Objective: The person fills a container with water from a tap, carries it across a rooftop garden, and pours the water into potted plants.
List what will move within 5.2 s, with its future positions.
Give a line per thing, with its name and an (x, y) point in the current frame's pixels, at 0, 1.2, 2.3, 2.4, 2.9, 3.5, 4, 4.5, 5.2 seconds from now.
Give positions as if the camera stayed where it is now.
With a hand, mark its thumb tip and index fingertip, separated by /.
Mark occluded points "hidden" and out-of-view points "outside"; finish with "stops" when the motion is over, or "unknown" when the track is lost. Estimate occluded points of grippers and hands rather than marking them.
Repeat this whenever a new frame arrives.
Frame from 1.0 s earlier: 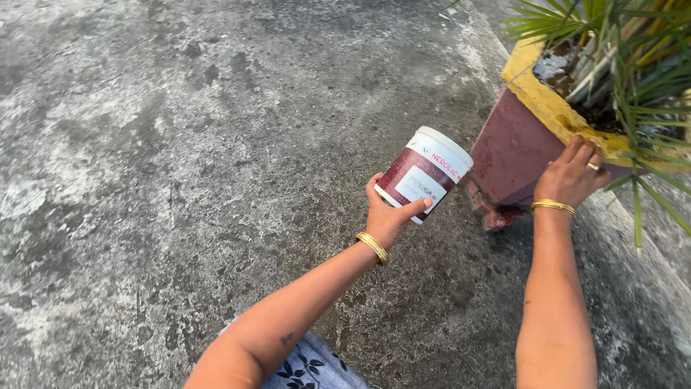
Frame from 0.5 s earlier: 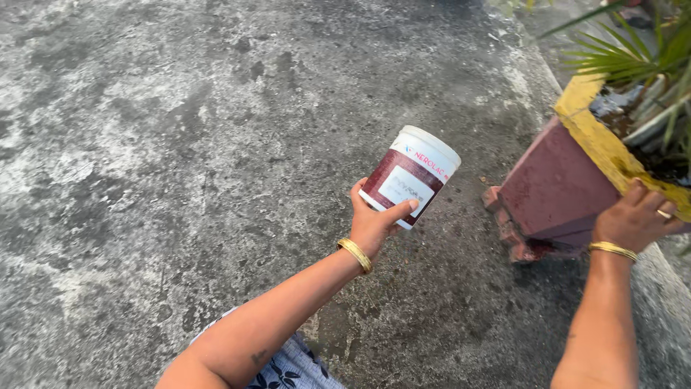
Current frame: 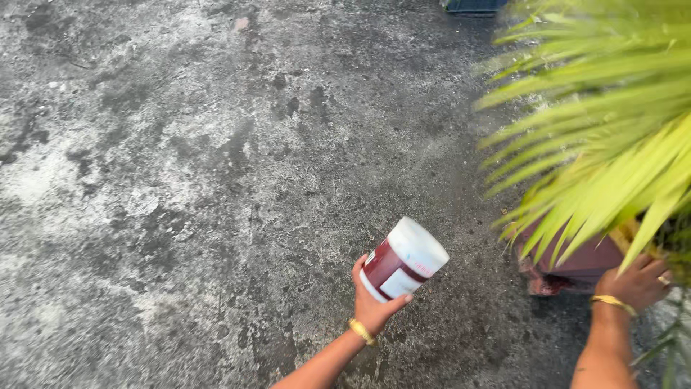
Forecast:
small white and maroon paint tub: (403, 260) outside hidden hidden hidden hidden hidden hidden hidden

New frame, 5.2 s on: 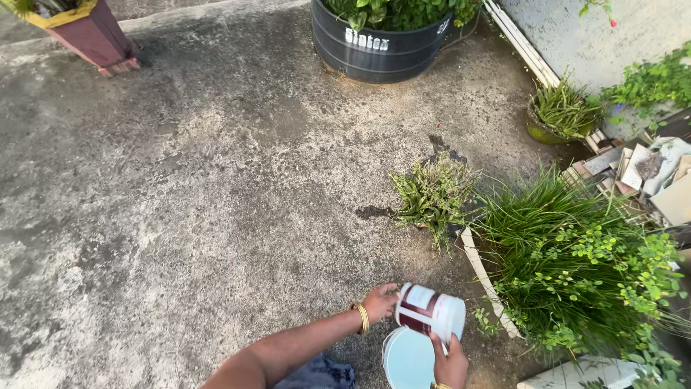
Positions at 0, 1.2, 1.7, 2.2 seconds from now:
small white and maroon paint tub: (430, 311) (408, 354) (426, 355) (449, 381)
left hand: (401, 294)/(401, 285) (393, 316)/(395, 305) (393, 324)/(397, 315) (405, 347)/(412, 340)
right hand: (432, 330)/(444, 329) (409, 349)/(419, 359) (422, 353)/(428, 359) outside/(438, 387)

